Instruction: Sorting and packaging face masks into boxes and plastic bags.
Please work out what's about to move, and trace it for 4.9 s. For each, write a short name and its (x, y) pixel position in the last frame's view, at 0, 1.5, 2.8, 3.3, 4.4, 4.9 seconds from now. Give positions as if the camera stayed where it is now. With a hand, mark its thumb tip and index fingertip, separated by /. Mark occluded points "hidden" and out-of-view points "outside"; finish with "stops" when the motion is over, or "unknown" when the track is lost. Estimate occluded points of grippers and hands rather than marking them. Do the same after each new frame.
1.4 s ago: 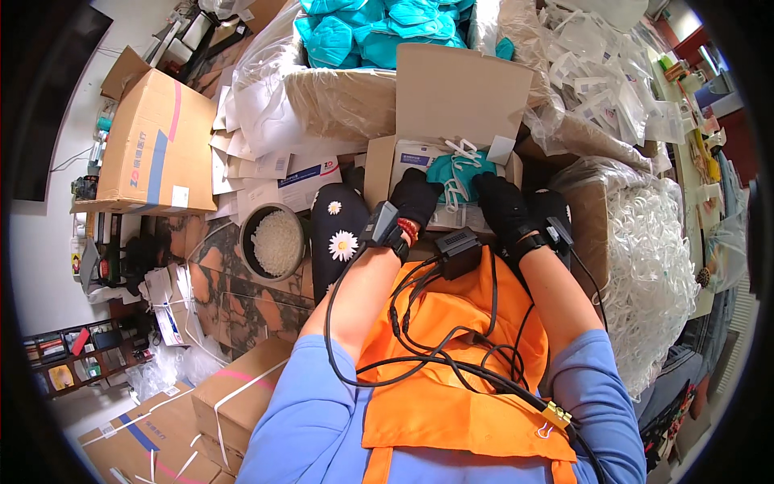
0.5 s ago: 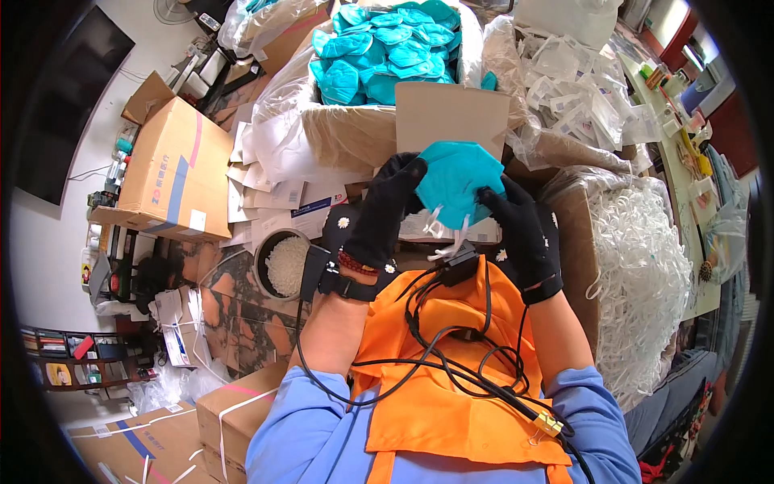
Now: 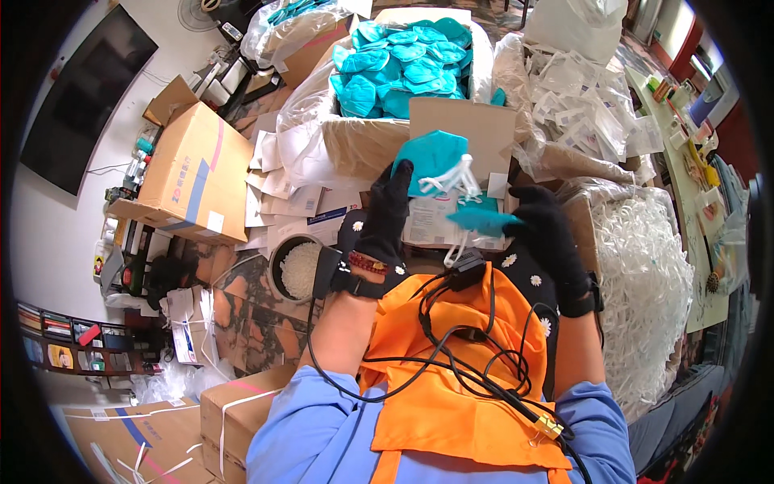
stack of teal face masks: (431, 161) (477, 196) (535, 268) (509, 202) (502, 253) (425, 51)
bundle of white ear straps: hidden hidden (609, 227) (541, 217) (579, 221) (535, 244)
left hand: (406, 165)/(419, 158) (460, 215)/(464, 208) (530, 300)/(534, 281) (499, 239)/(520, 261) (500, 266)/(497, 259) (426, 58)/(436, 75)
right hand: (510, 227)/(511, 213) (492, 234)/(483, 215) (613, 204)/(607, 192) (530, 227)/(525, 224) (589, 222)/(592, 210) (525, 253)/(526, 227)

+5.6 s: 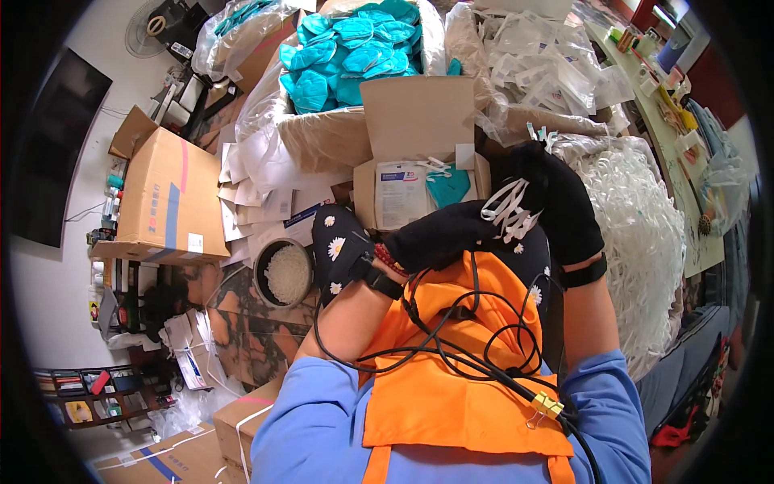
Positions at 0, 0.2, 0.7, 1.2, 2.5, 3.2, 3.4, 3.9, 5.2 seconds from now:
bundle of white ear straps: (513, 208) (514, 216) (520, 224) (517, 227) (550, 224) (517, 241) (528, 238) (467, 217) hidden
left hand: (498, 226)/(512, 216) (508, 231)/(516, 223) (502, 231)/(511, 230) (502, 230)/(507, 230) (437, 212)/(429, 200) (516, 270)/(518, 239) (510, 264)/(509, 247) (441, 197)/(449, 209) (499, 268)/(506, 258)
right hand: (540, 156)/(522, 150) (542, 161)/(523, 154) (543, 163)/(526, 167) (546, 166)/(530, 173) (574, 168)/(560, 161) (546, 174)/(528, 174) (573, 164)/(553, 161) (600, 166)/(588, 153) (481, 268)/(476, 200)

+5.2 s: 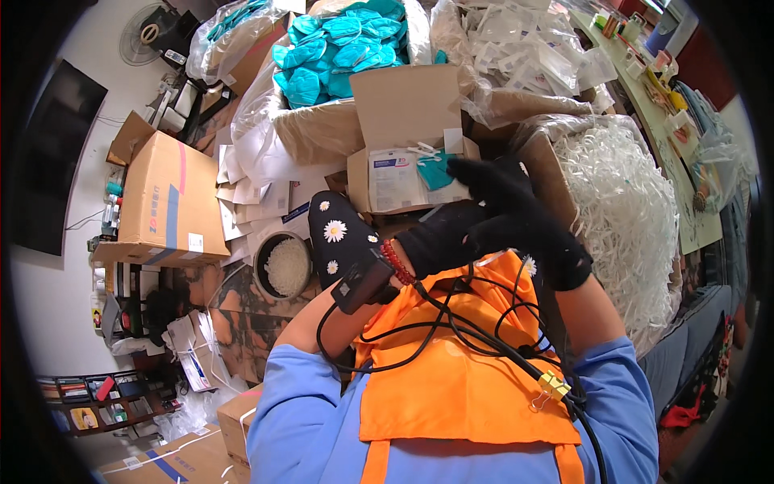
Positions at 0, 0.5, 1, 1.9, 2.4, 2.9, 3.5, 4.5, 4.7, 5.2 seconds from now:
left hand: (492, 235)/(499, 225) (472, 252)/(466, 255) (482, 232)/(479, 240) (468, 245)/(479, 231) (471, 226)/(477, 221) (476, 251)/(490, 237) (468, 241)/(474, 218) (489, 233)/(493, 220) (471, 227)/(465, 221) (469, 233)/(477, 218)
right hand: (473, 230)/(465, 167) (475, 267)/(473, 271) (475, 251)/(471, 261) (484, 243)/(485, 253) (486, 248)/(480, 247) (488, 251)/(482, 250) (494, 249)/(490, 254) (491, 232)/(483, 198) (465, 251)/(456, 247) (472, 245)/(468, 254)

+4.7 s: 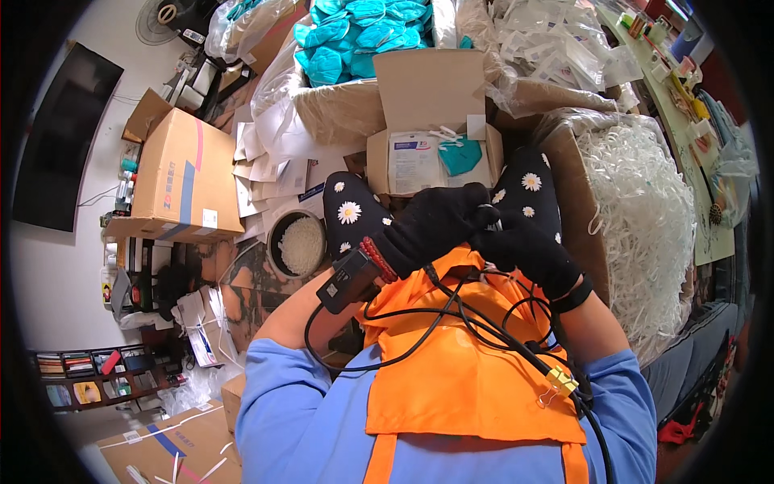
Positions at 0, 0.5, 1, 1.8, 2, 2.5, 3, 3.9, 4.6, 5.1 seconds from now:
bundle of white ear straps: (491, 219) (497, 220) (495, 226) (492, 226) (492, 226) (501, 224) (500, 228) (512, 241) (563, 394) (655, 182)
left hand: (486, 215)/(480, 209) (484, 221)/(493, 206) (484, 233)/(494, 210) (469, 230)/(489, 197) (490, 224)/(489, 206) (491, 237)/(498, 224) (492, 235)/(495, 229) (484, 262)/(496, 248) (485, 348)/(488, 333) (348, 268)/(358, 255)
right hand: (479, 240)/(470, 235) (486, 234)/(482, 243) (489, 236)/(485, 244) (494, 229)/(483, 234) (496, 230)/(486, 234) (498, 229)/(491, 235) (500, 232)/(494, 240) (517, 239)/(501, 229) (544, 423)/(551, 392) (651, 144)/(642, 156)

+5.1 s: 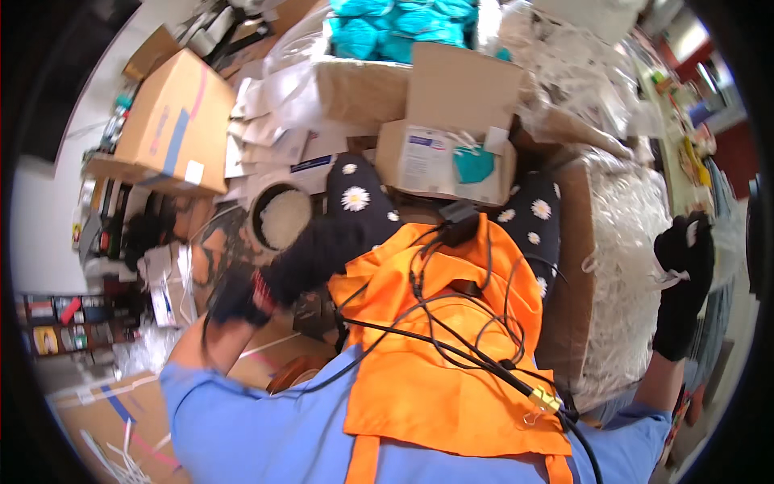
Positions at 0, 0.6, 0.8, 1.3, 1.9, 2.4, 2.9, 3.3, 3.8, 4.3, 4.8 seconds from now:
teal mask in plastic packet: (427, 161) (427, 161) (427, 161) (427, 161) (432, 156) (438, 135) (474, 202) (476, 239) (499, 238) (491, 219) (484, 208)
teal mask in plastic packet: hidden hidden hidden hidden hidden (466, 114) (466, 114) (466, 114) (466, 114) (466, 114) (452, 128)
left hand: (347, 255)/(361, 243) (271, 218)/(259, 206) (274, 213)/(264, 209) (457, 173)/(463, 159) (454, 199)/(443, 148) (421, 157)/(423, 151) (460, 153)/(456, 156) (464, 194)/(466, 197) (458, 198)/(461, 191) (454, 175)/(441, 160) (431, 181)/(426, 151)
right hand: (687, 227)/(676, 234) (712, 252)/(712, 242) (719, 272)/(727, 258) (652, 215)/(660, 200) (502, 209)/(508, 203) (497, 218)/(500, 213) (481, 163)/(484, 166) (471, 202)/(470, 198) (460, 232)/(461, 227) (484, 224)/(493, 218) (485, 206)/(501, 205)

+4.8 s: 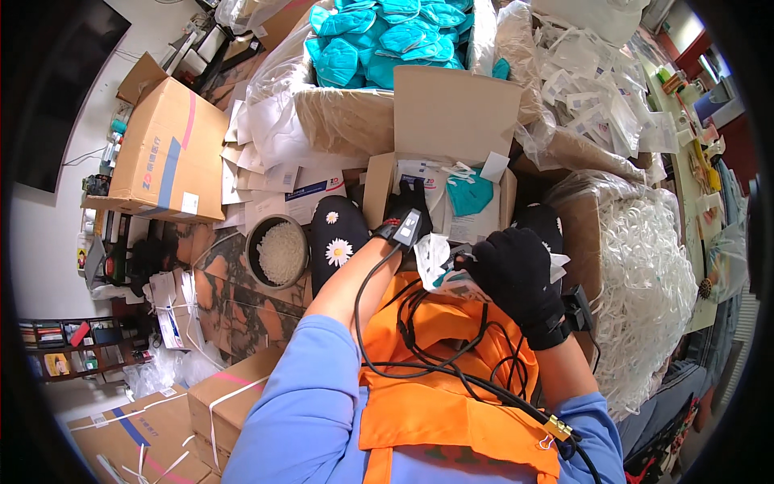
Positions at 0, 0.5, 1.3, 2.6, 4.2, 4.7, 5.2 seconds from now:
teal mask in plastic packet: (466, 266) (443, 256) (470, 282) (482, 276) (461, 282) (481, 302) (480, 286)
teal mask in plastic packet: (420, 192) (399, 193) (433, 325) (520, 293) (446, 313) (445, 348) (476, 307)
teal mask in plastic packet: hidden hidden (417, 185) (429, 175) (441, 278) (496, 265) (519, 248)
left hand: (419, 214)/(412, 180) (399, 191)/(402, 186) (445, 226)/(450, 220) (411, 203)/(411, 198) (446, 218)/(445, 216) (449, 229)/(445, 229) (419, 185)/(421, 167)
right hand: (467, 262)/(486, 260) (437, 233)/(446, 197) (455, 248)/(457, 245) (465, 259)/(474, 244) (451, 233)/(451, 226) (454, 309)/(451, 297) (475, 284)/(481, 278)

